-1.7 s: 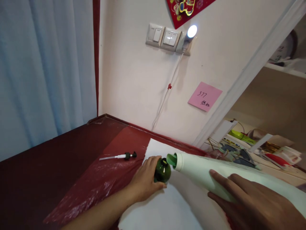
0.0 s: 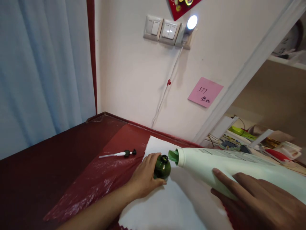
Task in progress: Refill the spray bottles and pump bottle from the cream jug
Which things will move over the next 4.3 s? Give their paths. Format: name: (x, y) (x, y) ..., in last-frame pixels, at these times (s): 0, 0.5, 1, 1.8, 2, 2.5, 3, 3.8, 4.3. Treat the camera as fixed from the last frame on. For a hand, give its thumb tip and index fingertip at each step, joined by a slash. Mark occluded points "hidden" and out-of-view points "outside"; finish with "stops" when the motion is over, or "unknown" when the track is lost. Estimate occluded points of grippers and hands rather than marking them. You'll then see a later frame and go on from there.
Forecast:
dark green pump bottle: (163, 167) (163, 167) (163, 167) (163, 167) (164, 167) (164, 167) (169, 167) (184, 173) (189, 175)
cream jug with green spout: (233, 174) (234, 175) (234, 175) (233, 175) (232, 174) (231, 175) (215, 175) (202, 173) (202, 170)
left hand: (163, 183)/(160, 154) (163, 182)/(161, 155) (163, 183)/(161, 154) (163, 182)/(161, 155) (163, 183)/(161, 155) (163, 183)/(160, 155) (160, 178)/(159, 153) (161, 176)/(153, 147) (129, 150)/(132, 145)
right hand: (227, 194)/(215, 171) (228, 195)/(216, 172) (229, 196)/(217, 172) (230, 196)/(216, 173) (228, 194)/(214, 172) (224, 196)/(212, 173) (220, 177)/(222, 163) (220, 175)/(223, 165) (221, 217)/(232, 209)

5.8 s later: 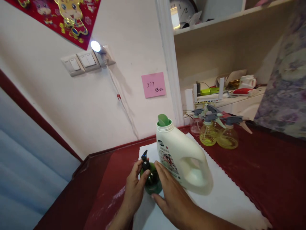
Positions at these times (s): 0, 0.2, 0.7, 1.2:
right hand: (157, 196)/(154, 165) (153, 190)/(153, 162) (153, 190)/(152, 163) (149, 191)/(150, 162)

